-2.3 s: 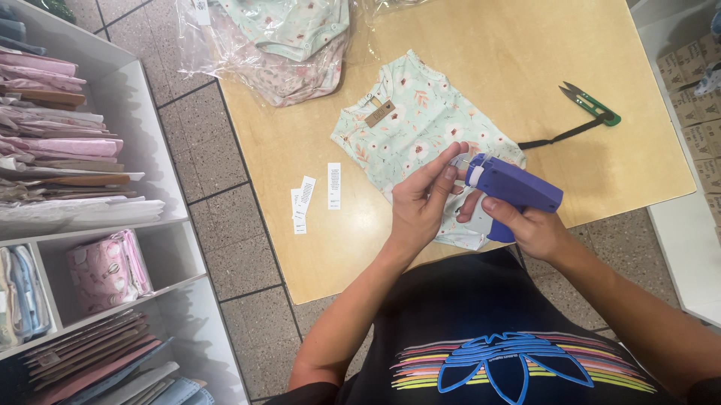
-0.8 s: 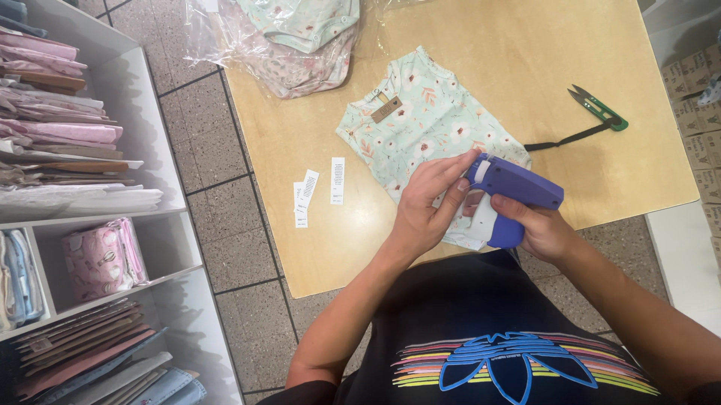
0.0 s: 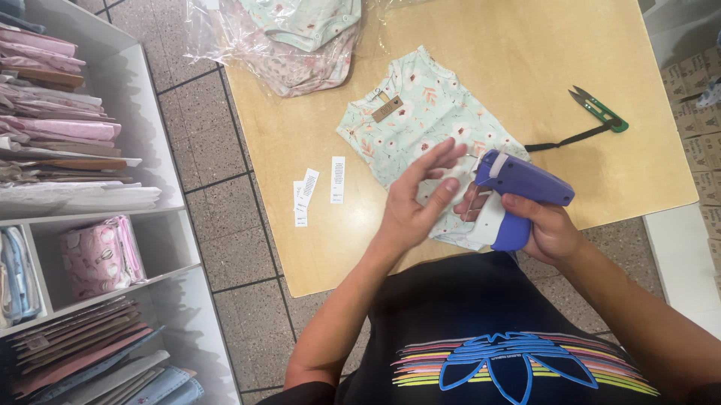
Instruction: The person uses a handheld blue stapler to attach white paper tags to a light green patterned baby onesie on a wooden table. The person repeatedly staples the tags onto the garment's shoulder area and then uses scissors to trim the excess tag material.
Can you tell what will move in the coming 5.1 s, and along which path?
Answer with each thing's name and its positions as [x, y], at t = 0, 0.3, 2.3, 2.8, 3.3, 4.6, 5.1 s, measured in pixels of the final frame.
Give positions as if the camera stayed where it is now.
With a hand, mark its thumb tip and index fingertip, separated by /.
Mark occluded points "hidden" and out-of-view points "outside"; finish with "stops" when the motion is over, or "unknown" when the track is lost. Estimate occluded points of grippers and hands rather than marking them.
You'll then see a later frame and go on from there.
blue tagging gun: [519, 189] [520, 187] [521, 164] [533, 162] [528, 159] [529, 170] [527, 168]
light green floral baby onesie: [434, 133] [434, 133] [434, 133] [434, 133] [434, 133] [434, 133] [446, 146]
left hand: [458, 184]/[452, 141] [387, 145]/[378, 129] unknown
right hand: [505, 201]/[478, 191] [505, 201]/[481, 183] [509, 181]/[479, 172] [521, 177]/[489, 169] [517, 180]/[492, 170] [522, 179]/[502, 176] [518, 192]/[511, 184]

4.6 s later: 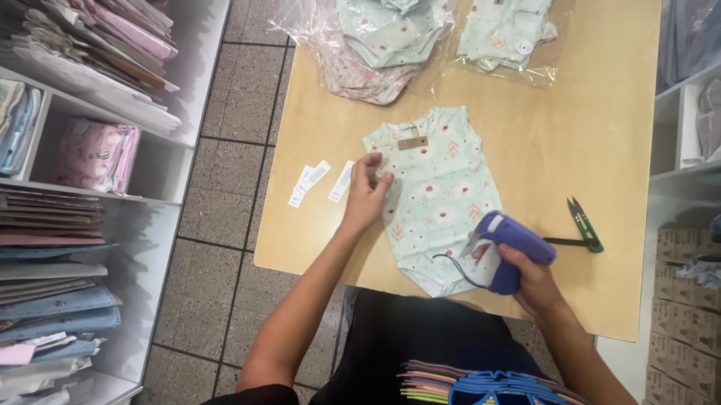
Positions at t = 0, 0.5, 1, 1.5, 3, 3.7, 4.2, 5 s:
blue tagging gun: [510, 244] [511, 244] [515, 250] [489, 227] [462, 211] stops
light green floral baby onesie: [437, 197] [450, 191] [462, 191] [467, 183] [477, 183] stops
left hand: [391, 178]/[380, 161] [389, 168]/[382, 165] [415, 183]/[417, 177] [426, 195]/[425, 177] [425, 198]/[430, 183] [428, 199]/[434, 186] [430, 186]/[427, 182] [427, 185]/[429, 183]
right hand: [501, 248]/[485, 239] [494, 261]/[491, 252] [504, 260]/[498, 246] [469, 239]/[462, 231] [449, 209]/[434, 219] stops

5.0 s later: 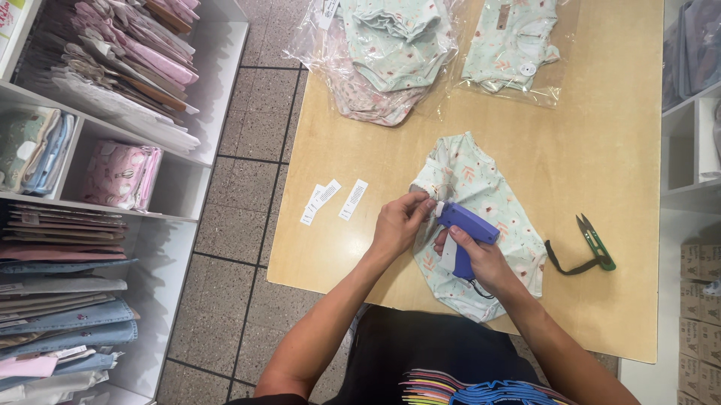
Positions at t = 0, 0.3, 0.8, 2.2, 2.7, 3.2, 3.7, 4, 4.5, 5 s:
left hand: [432, 205]/[434, 203] [433, 209]/[435, 207] [437, 206]/[440, 204] [438, 206]/[452, 230] [438, 210]/[445, 206] [435, 211]/[446, 204] [431, 199]/[437, 218] [429, 191]/[432, 205] [425, 191]/[427, 201] [425, 192]/[426, 198]
right hand: [452, 230]/[440, 242] [451, 231]/[439, 242] [452, 226]/[438, 239] [434, 225]/[443, 225] [444, 227]/[452, 227] [443, 222]/[446, 253] [432, 226]/[445, 230] [427, 227]/[443, 230] [444, 242]/[452, 252] [438, 230]/[440, 244]

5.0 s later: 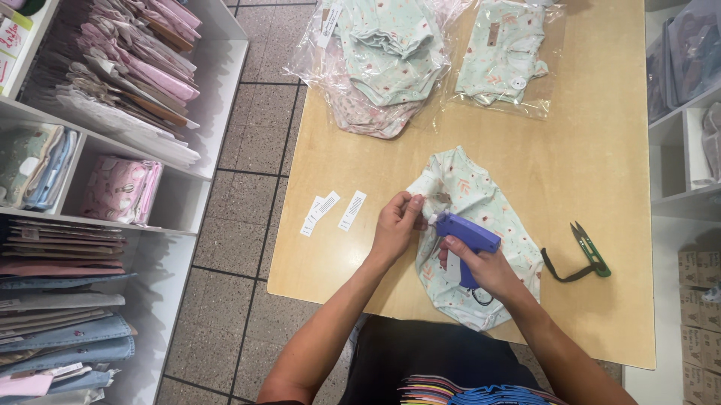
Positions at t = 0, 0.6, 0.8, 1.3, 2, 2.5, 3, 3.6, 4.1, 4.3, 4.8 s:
blue tagging gun: [467, 239] [460, 241] [462, 241] [475, 240] [484, 240] [489, 243] [499, 253] [522, 266] [527, 271] [533, 276] [540, 283]
light green floral baby onesie: [479, 216] [479, 222] [480, 220] [478, 211] [474, 209] [469, 212] [457, 225] [453, 222] [458, 218] [458, 209] [446, 185]
white paper tag: hidden hidden hidden hidden hidden hidden hidden [468, 244] [475, 244] [478, 247] [482, 253]
left hand: [423, 202]/[424, 208] [432, 208]/[425, 205] [430, 208]/[423, 206] [442, 223]/[433, 202] [439, 225]/[436, 209] [442, 225]/[439, 216] [431, 218]/[425, 201] [445, 236]/[437, 211] [454, 252]/[454, 212] [458, 247]/[450, 219] [447, 247]/[405, 189]
right hand: [436, 239]/[439, 253] [441, 248]/[448, 251] [442, 250]/[449, 250] [459, 239]/[447, 251] [464, 245]/[454, 255] [467, 251]/[458, 256] [474, 261]/[465, 265] [504, 278]/[479, 281] [517, 285]/[485, 282] [522, 292]/[490, 286] [528, 300]/[495, 293]

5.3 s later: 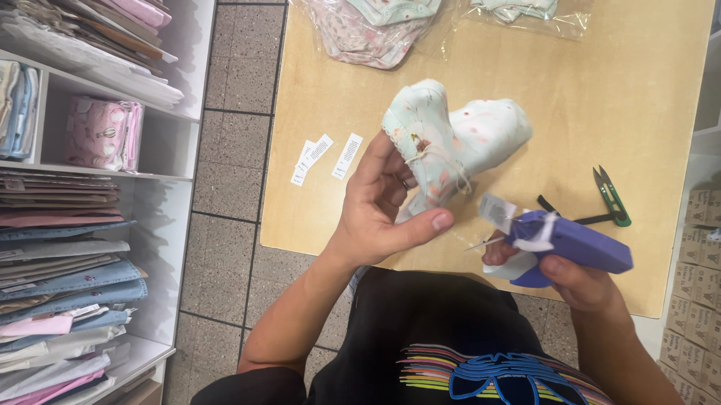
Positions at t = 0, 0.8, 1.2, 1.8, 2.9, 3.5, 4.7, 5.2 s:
blue tagging gun: [566, 245] [643, 132] [644, 177] [645, 212] [526, 220] [496, 145] [486, 147] [516, 157]
light green floral baby onesie: [453, 137] [493, 102] [518, 90] [511, 156] [485, 148] [484, 144] [399, 99] [399, 99]
white paper tag: [497, 211] [646, 48] [647, 72] [648, 90] hidden hidden [450, 128] [438, 131]
left hand: [448, 223]/[416, 127] [318, 170]/[389, 101] [304, 179]/[364, 81] [407, 190]/[384, 114] [424, 127]/[419, 107] [434, 124]/[436, 112] [444, 137]/[441, 106] [442, 140]/[444, 117]
right hand: [549, 266]/[512, 239] [687, 103]/[649, 109] unknown

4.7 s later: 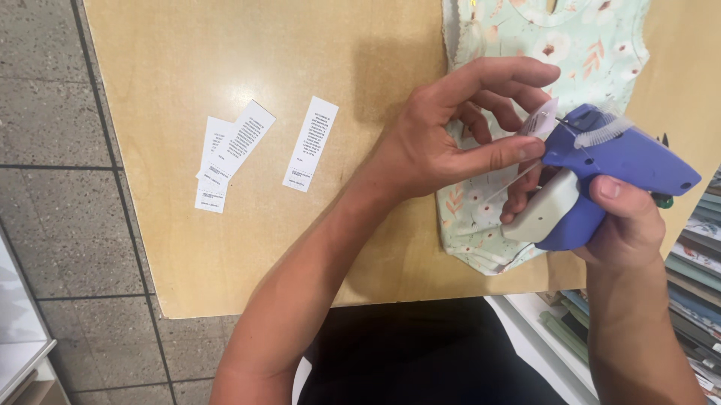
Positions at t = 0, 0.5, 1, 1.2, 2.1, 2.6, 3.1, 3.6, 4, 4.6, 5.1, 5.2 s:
blue tagging gun: [605, 169] [644, 183] [601, 180] [588, 174] [596, 167] [569, 186] [564, 172] [557, 130] [553, 119] [592, 156] [616, 162] [646, 235]
light green floral baby onesie: [530, 113] [530, 113] [530, 113] [530, 113] [530, 113] [530, 113] [530, 113] [523, 73] [511, 77] [485, 85] [474, 102] [478, 105]
white paper tag: [539, 124] [524, 137] [519, 124] [527, 109] [510, 112] [500, 113] [520, 113] [492, 95] [489, 86] [505, 112] [572, 72] [646, 111]
left hand: [540, 154]/[548, 87] [527, 153]/[550, 112] [530, 147]/[558, 62] [534, 147]/[554, 64] [517, 151]/[521, 155] [489, 116]/[522, 101] [503, 116]/[514, 101] [468, 75]/[460, 59] [467, 68]/[471, 54] [465, 63]/[470, 46] stops
right hand: [597, 188]/[533, 169] [636, 206]/[573, 164] [571, 198]/[546, 161] [569, 192]/[539, 148] [585, 187]/[546, 155] [534, 201]/[510, 167] [532, 187]/[514, 159] [528, 139]/[505, 134] [524, 134]/[497, 125] [574, 172]/[535, 126] [627, 188]/[593, 120] [694, 241]/[641, 178]

